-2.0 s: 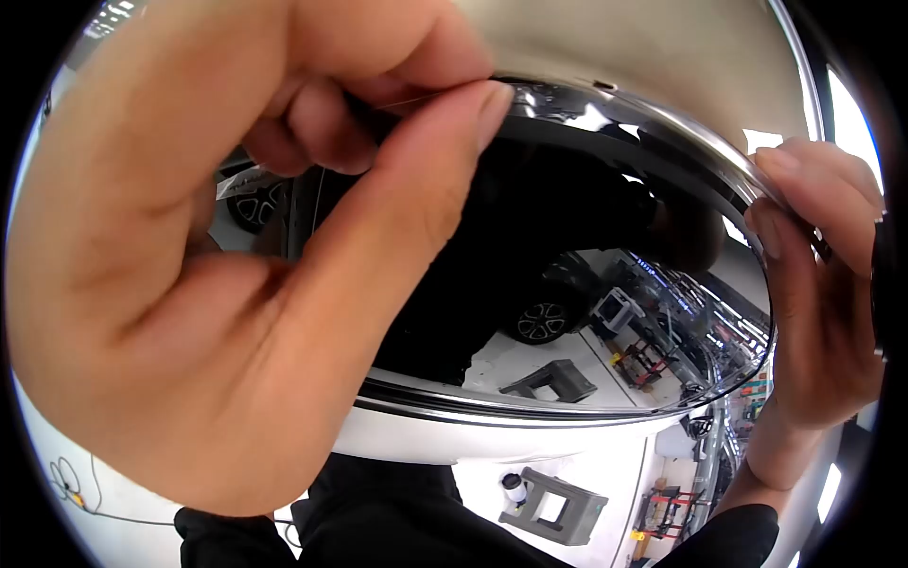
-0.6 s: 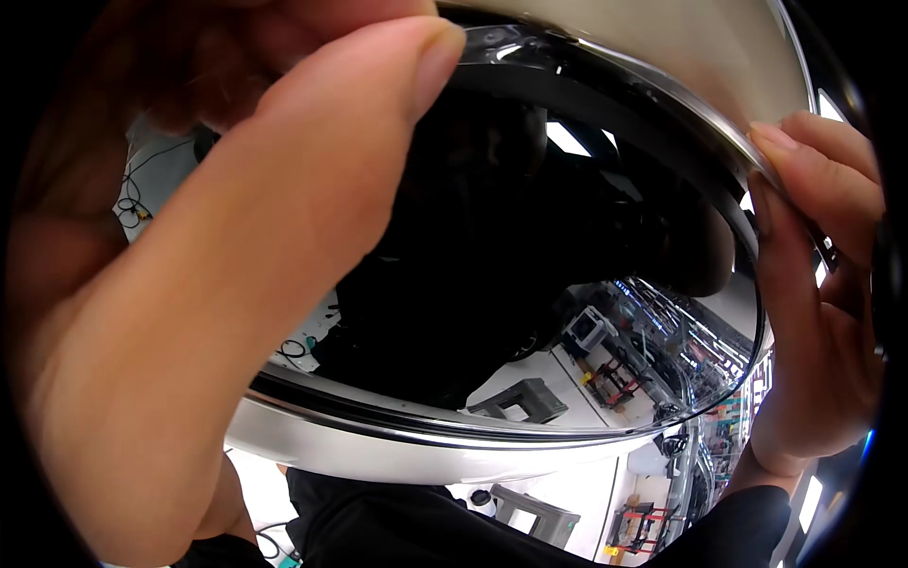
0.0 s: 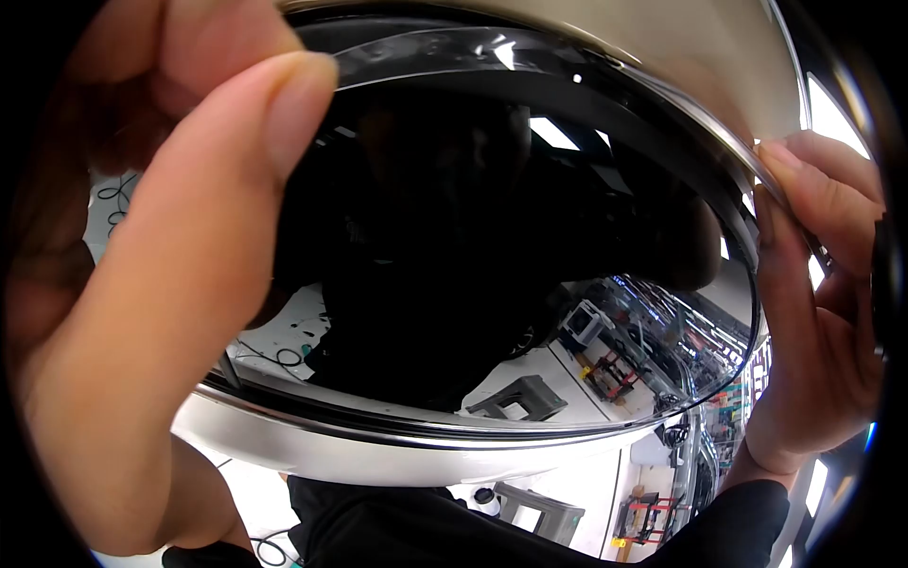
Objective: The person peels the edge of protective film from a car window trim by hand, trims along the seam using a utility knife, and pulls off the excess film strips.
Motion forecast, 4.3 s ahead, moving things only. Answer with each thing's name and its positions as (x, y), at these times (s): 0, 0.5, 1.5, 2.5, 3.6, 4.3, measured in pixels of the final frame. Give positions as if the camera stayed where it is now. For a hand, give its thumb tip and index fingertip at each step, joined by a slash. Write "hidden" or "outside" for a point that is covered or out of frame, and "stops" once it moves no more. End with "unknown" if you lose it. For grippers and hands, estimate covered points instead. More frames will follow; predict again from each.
silver utility knife: hidden (733, 198) (758, 237) (746, 254) (750, 276) (713, 343)
clear protective film strip: (426, 54) (450, 116) (477, 121) (394, 103) (356, 69) (381, 85)
left hand: (221, 90)/(188, 106) (292, 134)/(253, 130) (206, 209)/(165, 179) (154, 253)/(107, 238) (65, 228)/(56, 228) (133, 209)/(131, 56)

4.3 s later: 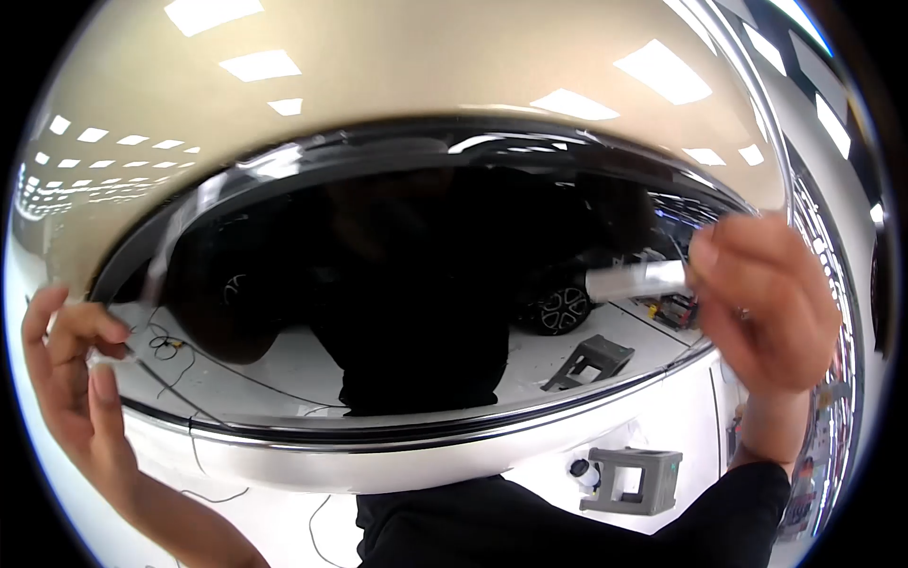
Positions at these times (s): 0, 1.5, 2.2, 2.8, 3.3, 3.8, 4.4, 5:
silver utility knife: (655, 278) (657, 153) (650, 117) (642, 96) (658, 116) (682, 133) (714, 143) (732, 151)
clear protective film strip: (191, 210) hidden (492, 93) (467, 83) (457, 85) (426, 87) (479, 87) (410, 74)
left hand: (100, 361)/(71, 293) (418, 194)/(355, 147) (423, 144)/(358, 111) (431, 136)/(366, 100) (425, 135)/(361, 99) (299, 147)/(254, 120) (387, 73)/(325, 85) (204, 147)/(190, 151)
right hand: (714, 266)/(713, 247) (705, 198)/(691, 165) (692, 150)/(672, 115) (690, 151)/(670, 120) (697, 160)/(678, 132) (719, 169)/(703, 144) (737, 173)/(726, 151) (754, 181)/(745, 159)

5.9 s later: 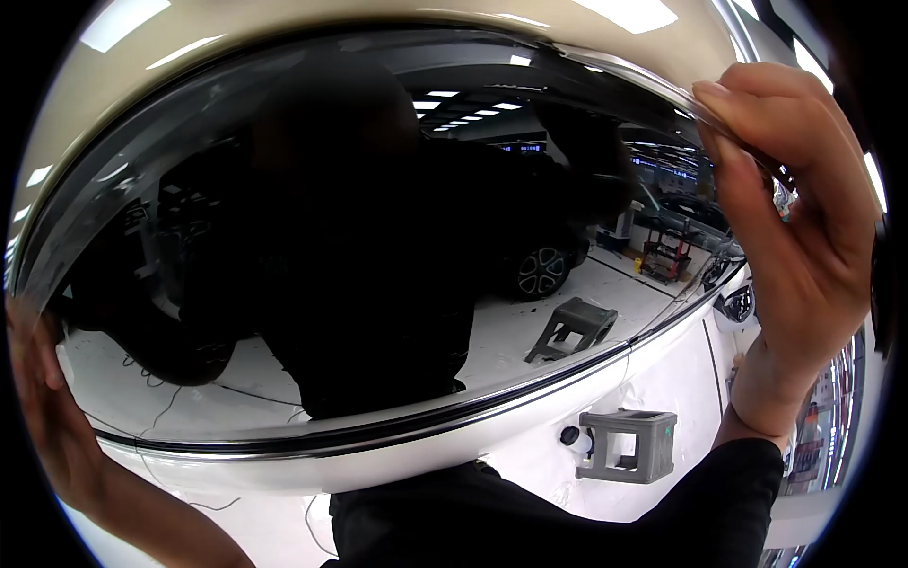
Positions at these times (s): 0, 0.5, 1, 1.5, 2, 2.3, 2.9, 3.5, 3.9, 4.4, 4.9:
silver utility knife: (677, 98) (700, 117) (709, 128) (724, 140) (732, 149) (735, 156) (742, 166) (748, 175) (752, 181) (704, 336) (797, 277)
clear protective film strip: (199, 114) (216, 113) (241, 108) (298, 144) (313, 138) (318, 138) (336, 141) (358, 149) (379, 164) (484, 164) (484, 164)
right hand: (729, 152)/(709, 116) (744, 163)/(730, 133) (749, 169)/(738, 142) (758, 174)/(751, 148) (760, 183)/(753, 158) (760, 187)/(757, 163) (761, 193)/(758, 171) (764, 196)/(761, 179) (768, 204)/(767, 191) (723, 327)/(730, 316) (801, 285)/(813, 277)

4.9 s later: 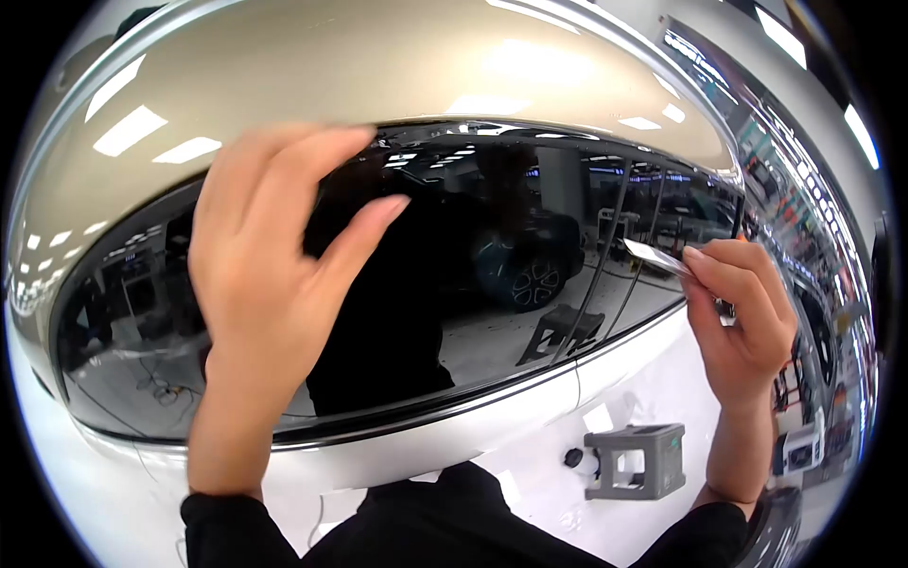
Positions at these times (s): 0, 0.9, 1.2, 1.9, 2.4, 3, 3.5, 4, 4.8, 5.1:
silver utility knife: (670, 264) (562, 140) (552, 143) (542, 140) (549, 138) (562, 141) (591, 138) (608, 143) (635, 162) (638, 171)
clear protective film strip: (404, 160) hidden hidden (440, 157) (436, 147) (450, 137) (433, 138) (451, 147) (463, 167) (461, 179)
left hand: (362, 192)/(346, 144) (429, 154)/(425, 146) (417, 164)/(413, 155) (390, 182)/(402, 156) (347, 185)/(365, 160) (315, 209)/(315, 184) (362, 165)/(344, 169) (388, 155)/(333, 168) (379, 202)/(318, 198) (360, 224)/(302, 226)
right hand: (688, 274)/(696, 257) (588, 147)/(576, 132) (588, 157)/(571, 143) (583, 151)/(558, 138) (579, 149)/(563, 133) (596, 153)/(578, 138) (618, 146)/(610, 134) (641, 151)/(626, 139) (663, 171)/(653, 161) (664, 178)/(655, 169)

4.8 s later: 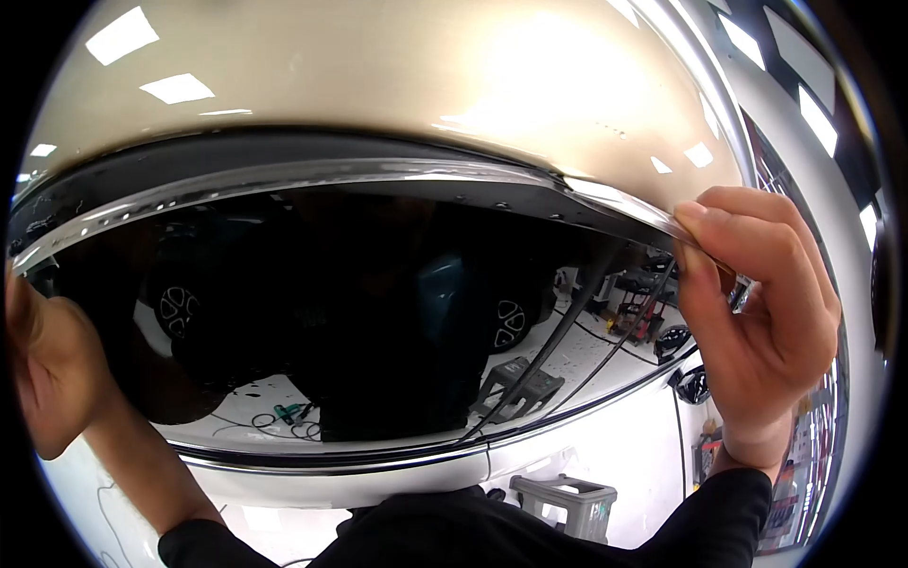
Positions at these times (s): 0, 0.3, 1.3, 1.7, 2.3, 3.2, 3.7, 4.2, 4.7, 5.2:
silver utility knife: (650, 216) (649, 235) (677, 253) (676, 254) (676, 272) (656, 272) (652, 265) (647, 272) stops
clear protective film strip: (277, 176) (306, 195) (365, 203) (349, 210) (599, 273) (601, 270) (591, 264) (580, 271) (577, 273) (570, 281)
right hand: (701, 248)/(691, 225) (694, 260)/(686, 241) (709, 274)/(706, 261) (706, 272)/(703, 259) (699, 289)/(703, 277) (683, 285)/(683, 271) (678, 279)/(677, 264) (677, 287)/(673, 273) (676, 287)/(675, 274) (682, 291)/(679, 280)

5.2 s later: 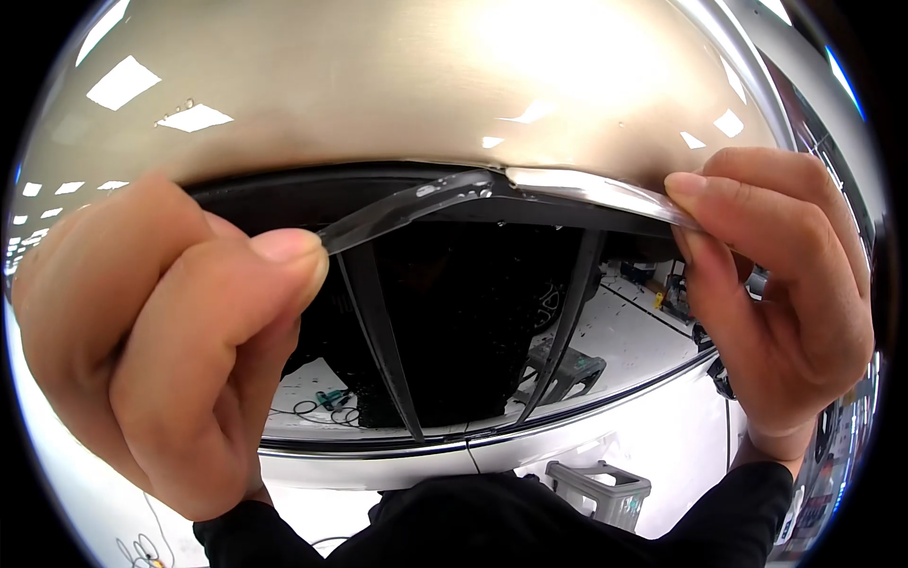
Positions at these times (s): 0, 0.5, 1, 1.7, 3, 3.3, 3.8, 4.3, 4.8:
silver utility knife: (631, 197) (652, 214) (680, 219) (710, 225) (739, 227) (762, 256) (754, 223) (741, 217) (739, 214)
clear protective film strip: (404, 209) (407, 231) (429, 236) (448, 243) (537, 217) (615, 216) (661, 183) (658, 189) (664, 197)
left hand: (265, 238)/(244, 230) (213, 261)/(195, 255) (236, 289)/(198, 285) (116, 339)/(91, 338) (90, 280)/(73, 252) (374, 350)/(381, 225) (669, 213)/(709, 197) (643, 202)/(700, 201) (640, 210)/(689, 207)
right hand: (708, 231)/(688, 195) (718, 238)/(703, 203) (728, 245)/(717, 215) (738, 247)/(737, 224) (769, 247)/(768, 226) (777, 264)/(786, 244) (771, 235)/(782, 223) (762, 230)/(766, 214) (762, 231)/(761, 212)

